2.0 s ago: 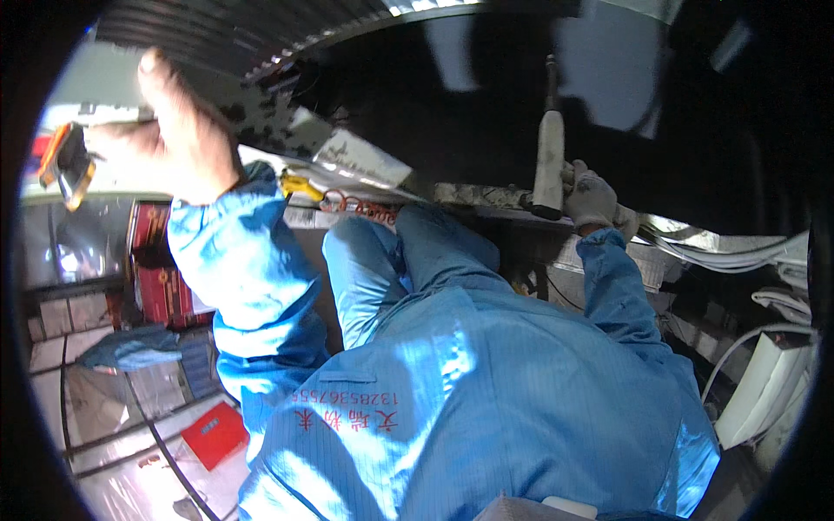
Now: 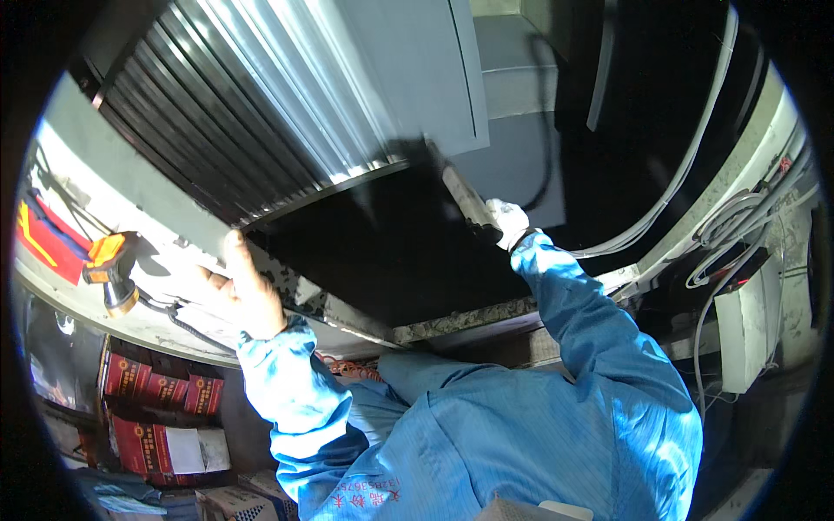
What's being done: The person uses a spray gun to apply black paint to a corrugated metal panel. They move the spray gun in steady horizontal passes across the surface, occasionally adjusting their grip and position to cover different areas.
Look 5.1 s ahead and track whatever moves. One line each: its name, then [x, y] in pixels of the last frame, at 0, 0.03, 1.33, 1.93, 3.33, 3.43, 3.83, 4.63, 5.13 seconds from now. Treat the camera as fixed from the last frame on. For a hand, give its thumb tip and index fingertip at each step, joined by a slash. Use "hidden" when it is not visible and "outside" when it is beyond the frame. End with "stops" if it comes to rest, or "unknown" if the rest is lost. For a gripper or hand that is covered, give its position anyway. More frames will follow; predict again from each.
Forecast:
white spray gun with hose: [465, 197] [467, 191] outside outside outside [388, 5] [407, 44] [424, 105] [432, 132]
left hand: [237, 232]/[210, 230] [230, 240]/[202, 237] [245, 227]/[238, 235] [249, 233]/[240, 240] [247, 229]/[237, 233] [248, 228]/[237, 231] [248, 230]/[236, 233] [244, 226]/[230, 242] [247, 229]/[230, 228]
right hand: [480, 225]/[492, 214] [478, 219]/[490, 208] [399, 11]/[416, 5] outside [403, 33]/[412, 25] [407, 41]/[414, 32] [426, 76]/[432, 69] [447, 139]/[450, 123] [454, 160]/[455, 147]

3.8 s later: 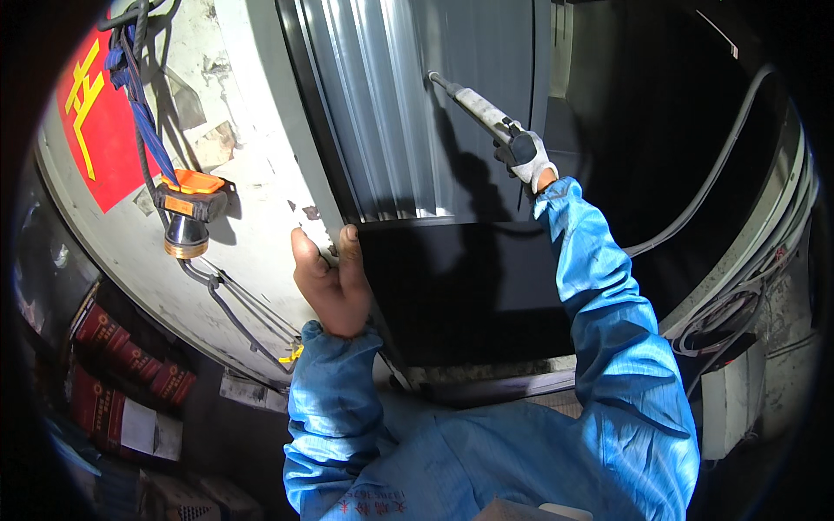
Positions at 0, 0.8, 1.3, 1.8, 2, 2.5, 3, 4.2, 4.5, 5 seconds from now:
white spray gun with hose: [487, 113] [485, 171] [483, 197] [484, 222] [482, 230] [481, 249] [478, 246] [488, 263] [493, 257] [491, 243]
left hand: [353, 232]/[334, 231] [350, 227]/[327, 237] [351, 231]/[329, 225] [349, 228]/[328, 233] [350, 230]/[326, 219] [351, 232]/[325, 217] [352, 232]/[321, 214] [345, 229]/[331, 226] [343, 231]/[315, 218] [335, 230]/[288, 211]
right hand: [498, 147]/[501, 141] [497, 206]/[501, 192] [497, 225]/[500, 214] [494, 251]/[499, 238] [490, 258]/[497, 247] [490, 268]/[496, 258] [488, 259]/[494, 259] [501, 285]/[508, 285] [506, 279]/[512, 276] [506, 263]/[508, 263]

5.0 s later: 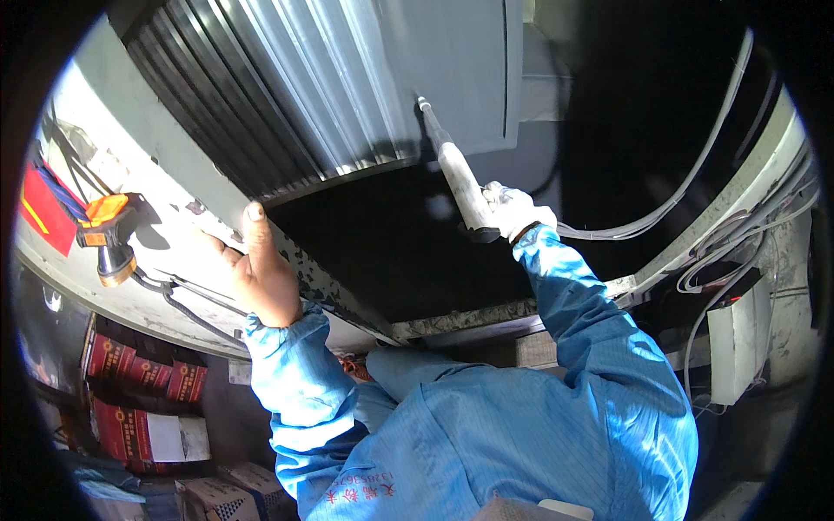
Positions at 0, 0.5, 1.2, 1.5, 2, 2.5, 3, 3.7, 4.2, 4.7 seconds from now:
white spray gun with hose: [461, 180] [458, 123] [438, 37] [434, 11] [456, 71] [483, 21] outside outside outside outside
left hand: [253, 206]/[211, 197] [254, 204]/[222, 196] [255, 208]/[217, 201] [257, 207]/[220, 198] [258, 208]/[226, 198] [254, 205]/[222, 199] [258, 207]/[230, 201] [261, 204]/[235, 200] stops
right hand: [480, 200]/[484, 199] [485, 139]/[491, 141] [467, 59]/[472, 54] [457, 37]/[467, 26] [471, 107]/[489, 104] [474, 57]/[486, 51] outside outside outside [441, 11]/[447, 19]

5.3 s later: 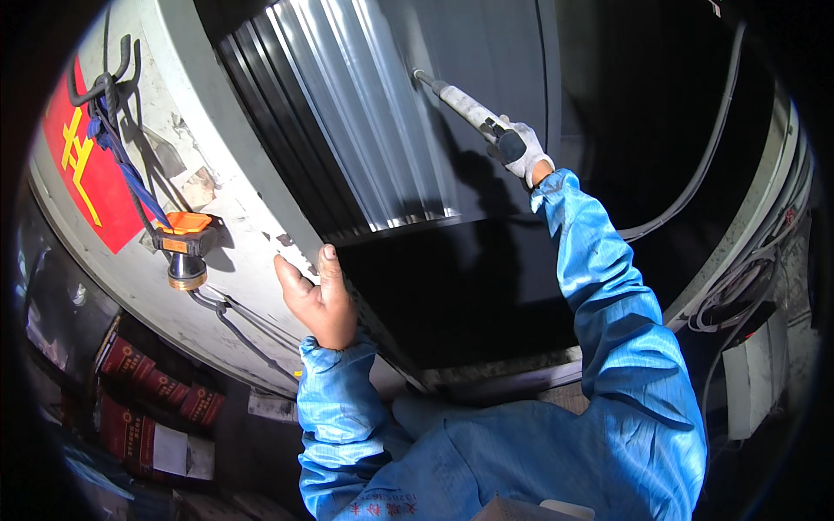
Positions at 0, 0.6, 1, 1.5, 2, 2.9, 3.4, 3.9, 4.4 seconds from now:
white spray gun with hose: [473, 112] [480, 165] [484, 193] [484, 220] [484, 242] [483, 251] [484, 258] [499, 247] [503, 228]
left hand: [328, 245]/[306, 242] [325, 246]/[303, 240] [326, 245]/[302, 239] [326, 244]/[300, 239] [326, 246]/[296, 239] [324, 245]/[296, 239] [322, 247]/[291, 238] [329, 248]/[296, 233] [327, 246]/[285, 233]
right hand: [489, 137]/[494, 132] [496, 186]/[502, 182] [500, 210]/[507, 209] [499, 238]/[507, 237] [495, 259]/[502, 259] [494, 262]/[500, 265] [491, 268]/[498, 271] [508, 263]/[505, 281] [505, 259]/[512, 260]

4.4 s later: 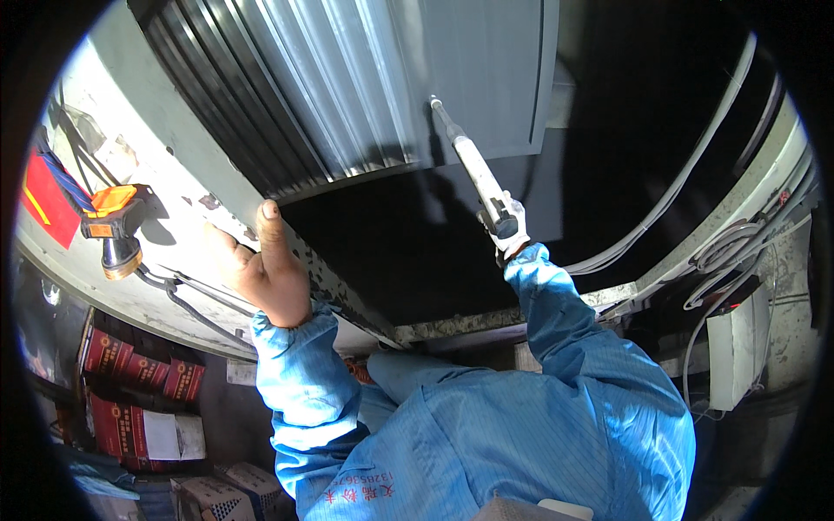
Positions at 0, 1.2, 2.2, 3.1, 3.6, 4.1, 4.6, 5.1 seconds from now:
white spray gun with hose: [478, 172] [477, 49] [493, 218] [473, 198] [496, 147] [476, 203] [459, 210] [463, 201]
left hand: [270, 202]/[223, 191] [271, 204]/[237, 196] [267, 202]/[233, 194] [226, 229]/[192, 219] [185, 265]/[157, 274] [196, 260]/[168, 270] [246, 234]/[207, 239] [271, 213]/[231, 207]
right hand: [480, 205]/[488, 207] [473, 78]/[473, 77] [496, 248]/[505, 241] [491, 214]/[490, 198] [514, 171]/[515, 158] [496, 217]/[492, 203] [469, 232]/[476, 228] [470, 221]/[479, 214]

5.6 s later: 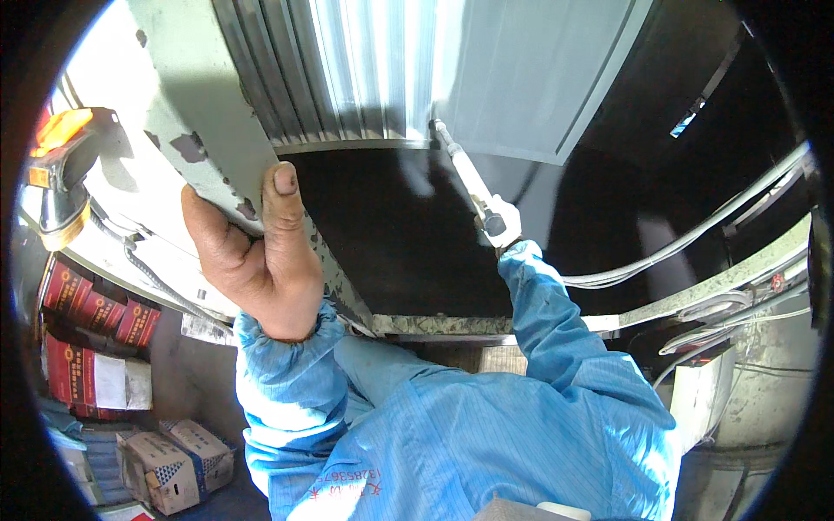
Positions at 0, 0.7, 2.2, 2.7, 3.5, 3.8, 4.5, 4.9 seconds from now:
white spray gun with hose: [470, 178] [491, 148] [526, 29] outside outside outside outside [567, 16]
left hand: [284, 169]/[233, 149] [293, 175]/[253, 148] [291, 174]/[264, 161] [291, 172]/[265, 166] [295, 174]/[269, 176] [294, 172]/[269, 177] [291, 171]/[266, 173] [291, 168]/[267, 182]
right hand: [478, 206]/[485, 206] [497, 188]/[504, 182] [529, 74]/[538, 71] [532, 20]/[544, 20] outside outside outside [540, 53]/[547, 44]

